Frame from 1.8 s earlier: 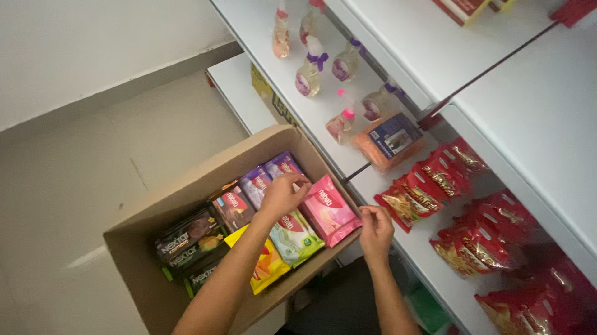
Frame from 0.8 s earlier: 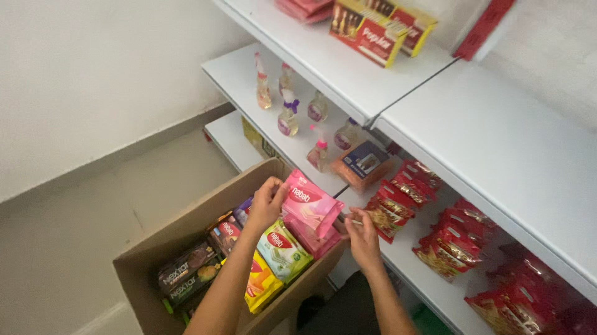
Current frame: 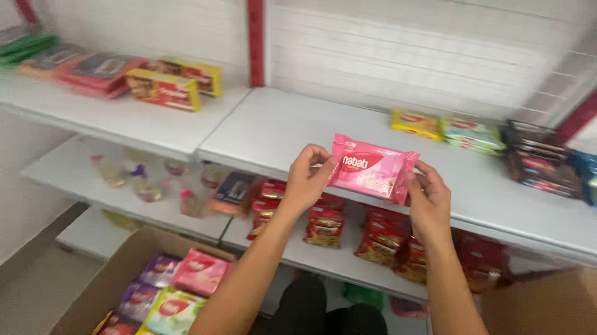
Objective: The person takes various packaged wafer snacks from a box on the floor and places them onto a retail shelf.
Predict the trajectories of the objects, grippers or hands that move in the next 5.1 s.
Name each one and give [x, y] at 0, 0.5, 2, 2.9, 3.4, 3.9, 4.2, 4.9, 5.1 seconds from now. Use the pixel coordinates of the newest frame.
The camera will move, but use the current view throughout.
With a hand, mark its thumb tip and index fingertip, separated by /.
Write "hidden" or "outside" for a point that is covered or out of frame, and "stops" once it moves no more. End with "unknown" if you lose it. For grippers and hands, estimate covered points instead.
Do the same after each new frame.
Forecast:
pink Nabati wafer pack: [372, 169] [419, 171] [414, 169] [400, 163] [359, 128] [365, 115] stops
left hand: [332, 160]/[327, 157] [382, 158]/[388, 150] [380, 159]/[383, 161] [384, 172]/[379, 141] [332, 140]/[341, 121] [345, 124]/[346, 112] [343, 123]/[346, 115] [344, 120]/[347, 116] [344, 113]/[343, 106]
right hand: [407, 175]/[409, 160] [459, 178]/[455, 172] [451, 181]/[444, 186] [425, 180]/[431, 163] [376, 143]/[378, 126] [381, 126]/[386, 123] [379, 126]/[381, 123] [382, 131]/[383, 128] [386, 125]/[384, 125]

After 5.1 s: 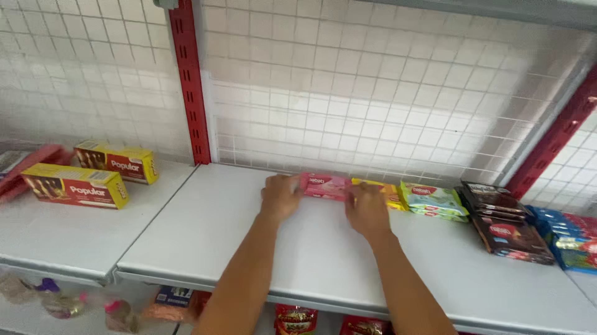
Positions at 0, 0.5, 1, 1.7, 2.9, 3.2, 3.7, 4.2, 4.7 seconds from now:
left hand: [303, 187]/[302, 178] [255, 267]/[263, 260] outside outside outside outside outside outside outside
right hand: [349, 197]/[347, 196] outside outside outside outside outside outside outside outside/[214, 288]

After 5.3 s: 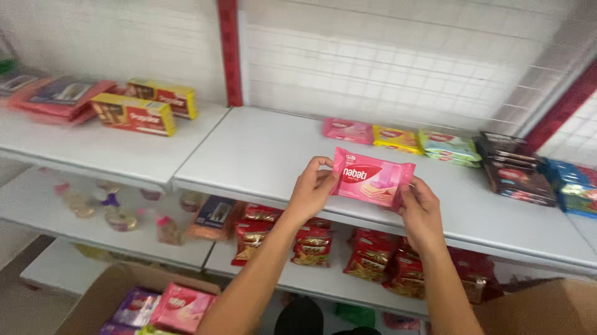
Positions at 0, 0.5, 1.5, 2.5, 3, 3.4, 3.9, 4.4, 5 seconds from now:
pink Nabati wafer pack: [371, 179] [375, 180] [373, 179] [374, 192] [367, 180] [371, 145] [353, 118] [346, 125] [344, 124]
left hand: [337, 176]/[335, 168] [338, 179]/[339, 169] [338, 172]/[342, 175] [343, 186]/[337, 195] [334, 184]/[334, 183] [342, 156]/[342, 147] [330, 124]/[335, 113] [327, 126]/[331, 122] [324, 107]/[326, 102]
right hand: [405, 185]/[396, 174] [408, 184]/[401, 173] [407, 188]/[399, 194] [391, 203]/[413, 206] [384, 201]/[400, 191] [386, 167]/[386, 154] [371, 134]/[368, 126] [370, 136]/[365, 135] [364, 133]/[360, 121]

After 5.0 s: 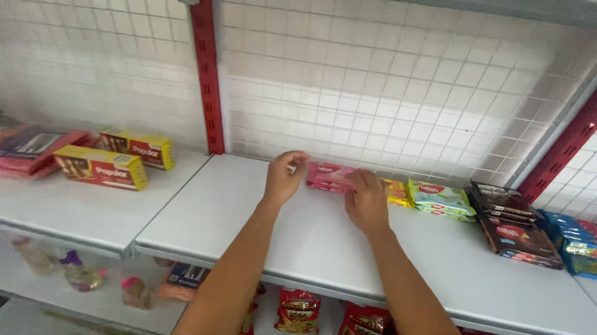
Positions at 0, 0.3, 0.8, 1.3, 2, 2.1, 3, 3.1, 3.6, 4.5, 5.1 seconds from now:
yellow Nabati wafer pack: hidden hidden outside outside outside outside [211, 308] [251, 291] [382, 254] stops
left hand: [307, 163]/[310, 157] [261, 212]/[262, 206] outside outside outside outside [136, 323]/[140, 320] [184, 302]/[186, 288] [340, 249]/[343, 233] [343, 259]/[349, 240] [340, 248]/[342, 251]
right hand: [351, 189]/[347, 177] [294, 244]/[280, 244] outside outside outside outside [217, 331]/[229, 301] [271, 305]/[277, 283] [426, 268]/[422, 255] [426, 275]/[419, 260] [420, 268]/[412, 270]

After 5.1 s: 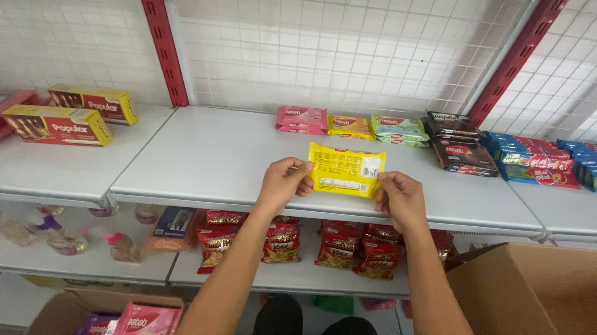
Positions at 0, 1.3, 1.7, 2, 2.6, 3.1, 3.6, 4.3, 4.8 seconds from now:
yellow Nabati wafer pack: [346, 171] [367, 131] [364, 107] [357, 112] [350, 121] stops
left hand: [310, 166]/[313, 169] [336, 143]/[338, 116] [339, 116]/[343, 100] [330, 120]/[337, 109] [335, 137]/[334, 123] [337, 136]/[337, 120] [284, 173]/[283, 175] outside outside
right hand: [380, 175]/[374, 179] [376, 157]/[400, 127] [375, 125]/[389, 103] [368, 131]/[376, 119] [365, 135]/[370, 127] [364, 133]/[372, 121] [287, 199]/[286, 200] outside outside

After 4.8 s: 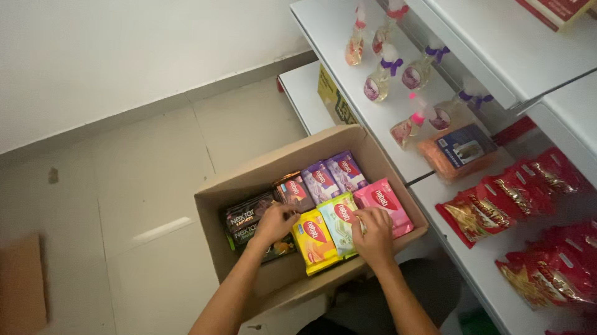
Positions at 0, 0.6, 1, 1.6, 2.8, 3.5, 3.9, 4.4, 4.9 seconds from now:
yellow Nabati wafer pack: [315, 241] [301, 235] [332, 208] outside outside outside outside outside outside
left hand: [299, 216]/[297, 211] [288, 214]/[291, 213] [307, 190]/[310, 193] outside outside outside outside outside outside
right hand: [355, 221]/[353, 216] [357, 222]/[353, 217] [373, 215]/[380, 197] outside outside outside outside outside outside

